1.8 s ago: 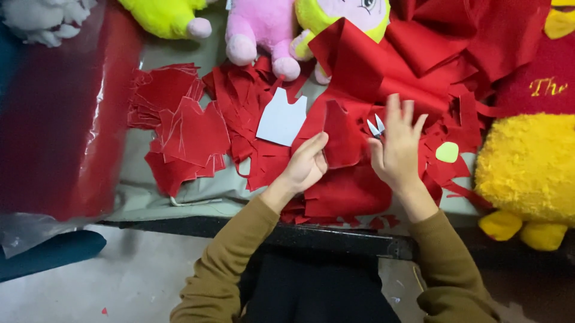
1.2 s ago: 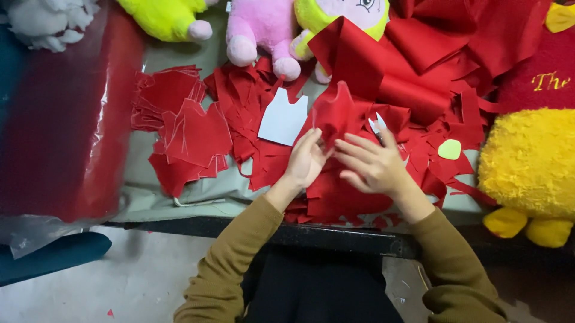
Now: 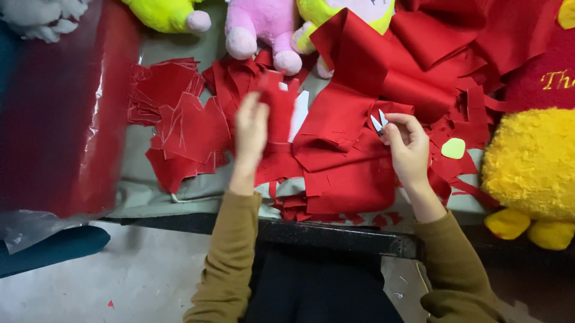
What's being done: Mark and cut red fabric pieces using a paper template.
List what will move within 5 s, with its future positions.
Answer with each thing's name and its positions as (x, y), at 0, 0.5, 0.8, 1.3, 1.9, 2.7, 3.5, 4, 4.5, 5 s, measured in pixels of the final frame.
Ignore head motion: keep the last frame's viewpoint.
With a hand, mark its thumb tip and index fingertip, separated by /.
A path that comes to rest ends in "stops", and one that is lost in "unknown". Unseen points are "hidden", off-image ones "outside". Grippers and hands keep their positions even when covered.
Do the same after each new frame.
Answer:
vest-shaped red fabric piece: (277, 109) (211, 121) (205, 121) (200, 133) stops
long red fabric strip: (341, 103) (341, 103) (341, 103) (341, 103) (344, 105) (356, 89) (360, 99) (353, 114) (353, 109) (354, 99)
black thread snips: (381, 126) (381, 126) (377, 122) (394, 120) (413, 150) stops
left hand: (265, 105)/(255, 93) (195, 114)/(163, 96) (210, 115)/(194, 102) (214, 105)/(208, 88) (320, 148)/(311, 107) (315, 129)/(308, 100) (336, 104)/(344, 109) (341, 113)/(314, 116) (329, 99)/(324, 88) (359, 152)/(357, 121)
right hand: (390, 125)/(386, 116) (380, 130)/(374, 122) (382, 127)/(380, 117) (393, 135)/(404, 116) (361, 144)/(356, 136) (383, 129)/(380, 128) (375, 152)/(386, 160) (364, 164)/(381, 171) (356, 156)/(371, 149) (368, 133)/(379, 105)

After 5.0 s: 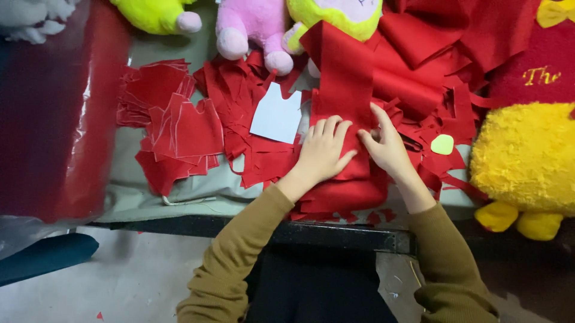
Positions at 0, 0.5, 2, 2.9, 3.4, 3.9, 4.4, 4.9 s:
white paper template: (276, 115) (276, 115) (276, 115) (276, 115) (276, 115) (278, 90) (338, 141) (343, 151)
black thread snips: (410, 144) (410, 144) (410, 144) (410, 144) (410, 144) (393, 142) (405, 133) (403, 135)
left hand: (351, 153)/(349, 122) (355, 166)/(347, 120) (332, 166)/(342, 124) (339, 129)/(340, 106) (295, 123)/(270, 92) (270, 106)/(278, 96) (328, 126)/(328, 120) (335, 145)/(329, 120)
right hand: (360, 133)/(370, 107) (352, 139)/(353, 110) (364, 132)/(346, 129) (371, 123)/(387, 97) (364, 132)/(366, 118) (392, 149)/(398, 135) (402, 143)/(412, 128) (402, 139)/(413, 121)

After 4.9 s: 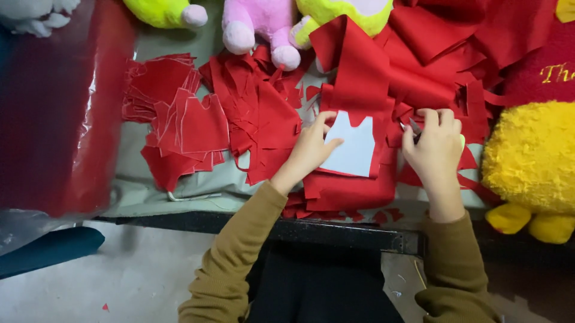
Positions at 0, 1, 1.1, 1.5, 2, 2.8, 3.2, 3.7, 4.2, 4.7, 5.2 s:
white paper template: (350, 146) (352, 129) (354, 131) (356, 137) (349, 131) (358, 123) (357, 134) (353, 141) stops
black thread snips: (414, 130) (421, 145) stops
yellow tailor's chalk: (463, 142) (463, 142) (463, 142) (463, 142) (463, 142) (463, 142) (463, 142) (463, 142) (463, 142) (463, 142) (451, 141)
left hand: (341, 141)/(335, 115) (338, 125)/(330, 106) (341, 126)/(332, 108) (346, 134)/(339, 121) (348, 128)/(338, 110) (341, 129)/(333, 104) (344, 155)/(347, 104) (339, 161)/(346, 119) (338, 163)/(345, 130) (338, 162)/(352, 141) (340, 158)/(353, 143)
right hand: (411, 134)/(422, 116) (377, 126)/(381, 122) (382, 119)/(385, 116) (376, 117)/(377, 113) (360, 147)/(370, 128) (372, 134)/(388, 120) (378, 139)/(383, 133) (373, 147)/(381, 138) (373, 148)/(380, 138) (374, 147)/(384, 140) (460, 145)/(457, 131)

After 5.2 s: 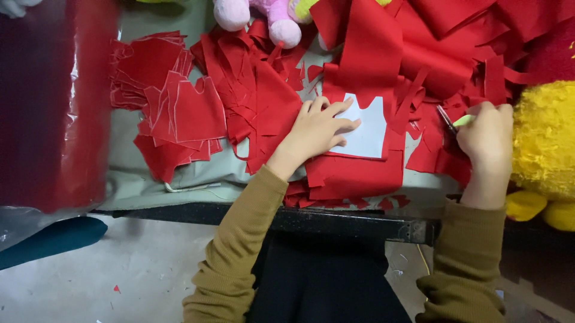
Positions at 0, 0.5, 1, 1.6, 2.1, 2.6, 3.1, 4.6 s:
yellow tailor's chalk: (464, 121) (388, 139) (373, 153) (373, 153) (348, 153) (345, 154) (385, 159) (381, 145)
left hand: (343, 142)/(357, 125) (343, 142)/(357, 124) (344, 144)/(352, 127) (343, 143)/(358, 127) (344, 144)/(356, 126) (344, 141)/(355, 127) (343, 145)/(356, 129) (370, 148)/(365, 124)
right hand: (473, 125)/(470, 109) (385, 136)/(387, 136) (374, 158)/(376, 152) (375, 157)/(376, 154) (347, 154)/(354, 152) (343, 155)/(348, 154) (390, 161)/(391, 164) (383, 146)/(387, 142)

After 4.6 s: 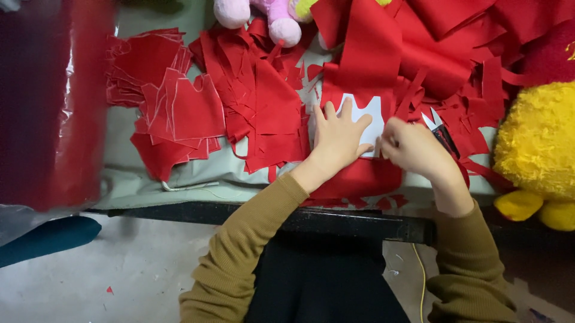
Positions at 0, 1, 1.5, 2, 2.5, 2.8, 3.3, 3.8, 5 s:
yellow tailor's chalk: (381, 144) (381, 148) (410, 123) (403, 121) (400, 121) (400, 125) (397, 126) (395, 126) (393, 115)
left hand: (370, 147)/(365, 122) (369, 146)/(365, 123) (372, 146)/(363, 115) (375, 147)/(380, 113) (375, 147)/(381, 113) (373, 145)/(380, 117) (374, 146)/(380, 117) (374, 146)/(380, 118) (373, 149)/(378, 122)
right hand: (383, 144)/(386, 141) (381, 152)/(383, 151) (415, 110)/(417, 115) (406, 111)/(406, 115) (403, 112)/(402, 115) (402, 125)/(398, 114) (396, 126)/(394, 115) (393, 128)/(392, 121) (393, 117)/(396, 111)

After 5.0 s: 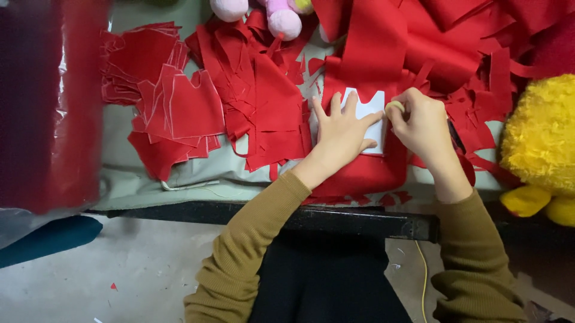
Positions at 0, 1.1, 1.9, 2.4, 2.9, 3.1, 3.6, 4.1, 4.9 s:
white paper template: (367, 119) (368, 119) (367, 120) (363, 118) (360, 117) (360, 116) (356, 114) stops
yellow tailor's chalk: (394, 109) (399, 114) (393, 89) (382, 89) (383, 96) (383, 99) (375, 104) (371, 87) (371, 97)
left hand: (374, 144)/(379, 116) (374, 144)/(379, 115) (375, 146)/(381, 116) (376, 146)/(377, 124) (376, 141)/(378, 126) (377, 142)/(380, 129) (376, 132)/(382, 125) (374, 138)/(376, 138) (374, 139)/(375, 139)
right hand: (394, 110)/(397, 105) (400, 114)/(398, 114) (392, 86)/(391, 87) (382, 86)/(381, 90) (389, 89)/(383, 96) (384, 93)/(382, 95) (381, 101)/(375, 103) (368, 86)/(369, 83) (373, 98)/(370, 96)

